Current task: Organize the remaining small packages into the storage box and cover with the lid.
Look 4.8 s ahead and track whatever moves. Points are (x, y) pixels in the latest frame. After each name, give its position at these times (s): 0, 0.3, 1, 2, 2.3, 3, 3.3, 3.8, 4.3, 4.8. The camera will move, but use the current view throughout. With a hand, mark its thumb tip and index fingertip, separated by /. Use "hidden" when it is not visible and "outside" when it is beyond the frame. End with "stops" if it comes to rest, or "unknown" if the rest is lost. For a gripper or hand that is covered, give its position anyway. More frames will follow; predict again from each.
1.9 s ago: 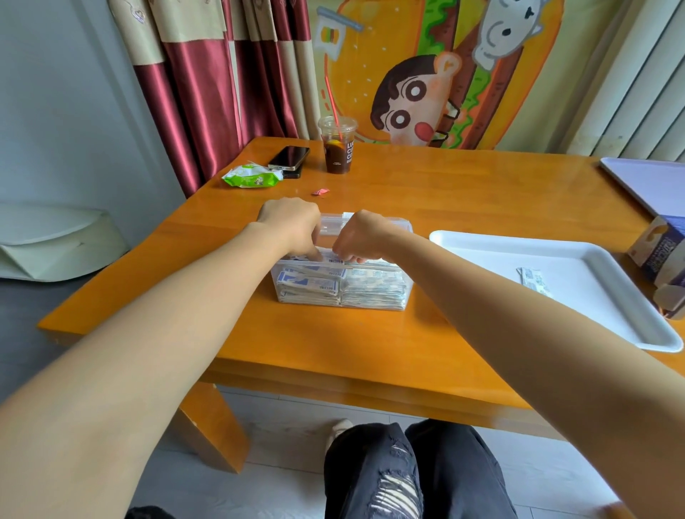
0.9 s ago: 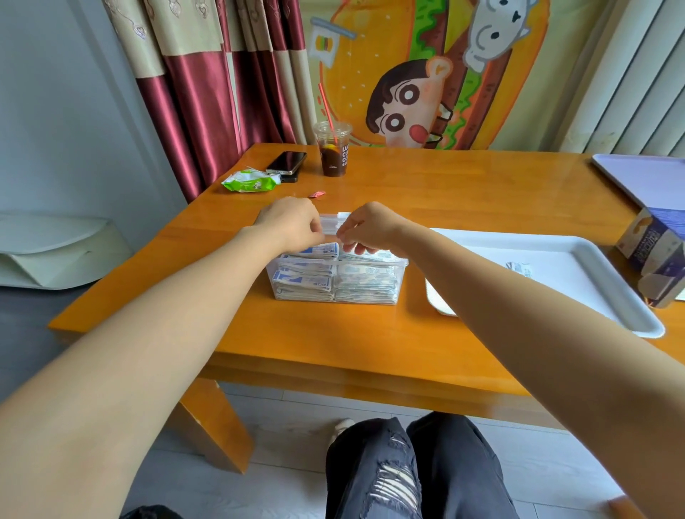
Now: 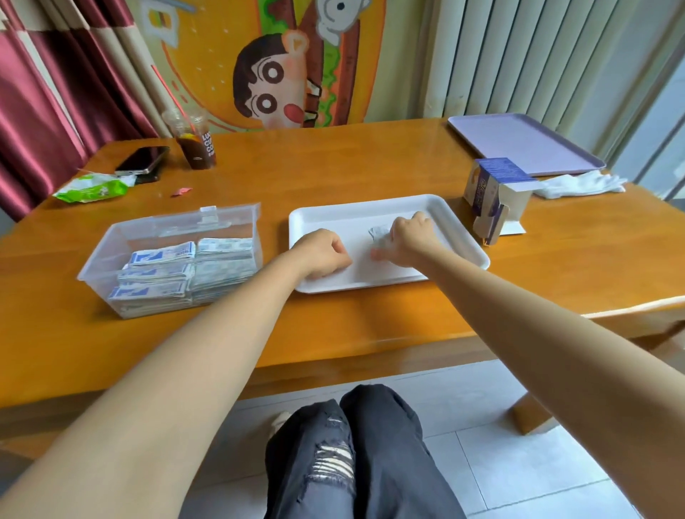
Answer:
pale green-white small packets: (382, 235) (370, 242) (356, 242) (267, 205) (206, 229) (230, 245) (224, 248) stops
left hand: (346, 261)/(344, 264) (347, 262)/(346, 264) (349, 245)/(344, 250) (256, 198)/(260, 210) (211, 221)/(215, 221) (224, 254)/(228, 254) (224, 254)/(229, 252) (229, 284)/(227, 265) (250, 202)/(251, 211) (391, 267)/(381, 268)
right hand: (366, 252)/(394, 240) (375, 260)/(383, 241) (377, 253)/(371, 245) (292, 200)/(291, 196) (233, 215)/(231, 213) (247, 233)/(244, 226) (244, 233)/(246, 221) (241, 233)/(247, 219) (263, 215)/(268, 213) (481, 206)/(497, 196)

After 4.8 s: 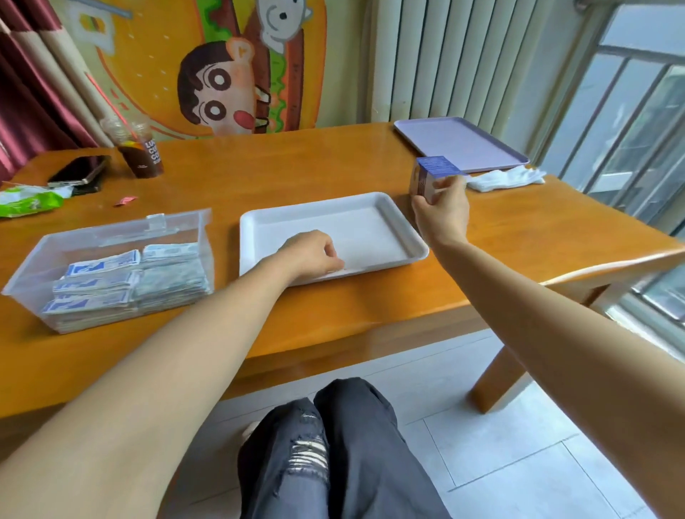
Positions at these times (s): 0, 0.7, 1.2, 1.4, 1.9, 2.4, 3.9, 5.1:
clear plastic storage box lid: (142, 228) (142, 228) (142, 228) (142, 228) (138, 230) (109, 212) (121, 219) (126, 226)
purple-and-white cardboard box: (436, 182) (404, 190) (409, 194) (409, 194) (409, 194) (409, 194) (409, 194) (304, 214)
left hand: (342, 261)/(334, 263) (347, 258)/(341, 262) (270, 202)/(273, 208) (170, 198)/(178, 204) (37, 255)/(33, 264) outside/(23, 247) (47, 230)/(22, 241) (323, 207)/(311, 219)
right hand: (419, 199)/(432, 189) (402, 225)/(393, 219) (300, 199)/(298, 202) (219, 209)/(222, 219) (198, 219)/(198, 229) (211, 216)/(183, 193) (114, 253)/(116, 216) (357, 231)/(350, 228)

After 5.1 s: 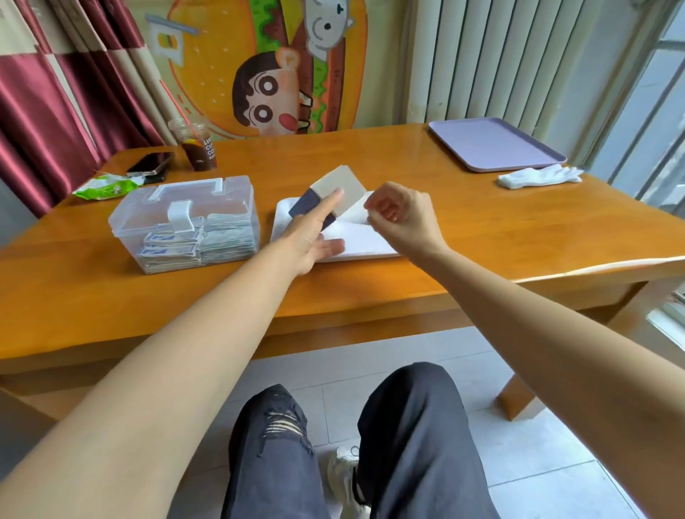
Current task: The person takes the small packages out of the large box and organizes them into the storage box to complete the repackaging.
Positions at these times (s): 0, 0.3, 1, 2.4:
purple-and-white cardboard box: (332, 200) (315, 218) (241, 293) outside
left hand: (347, 190)/(337, 203) (311, 197)/(304, 215) (195, 279)/(232, 296) outside
right hand: (377, 213)/(370, 210) (364, 228)/(359, 231) (275, 268)/(270, 261) outside

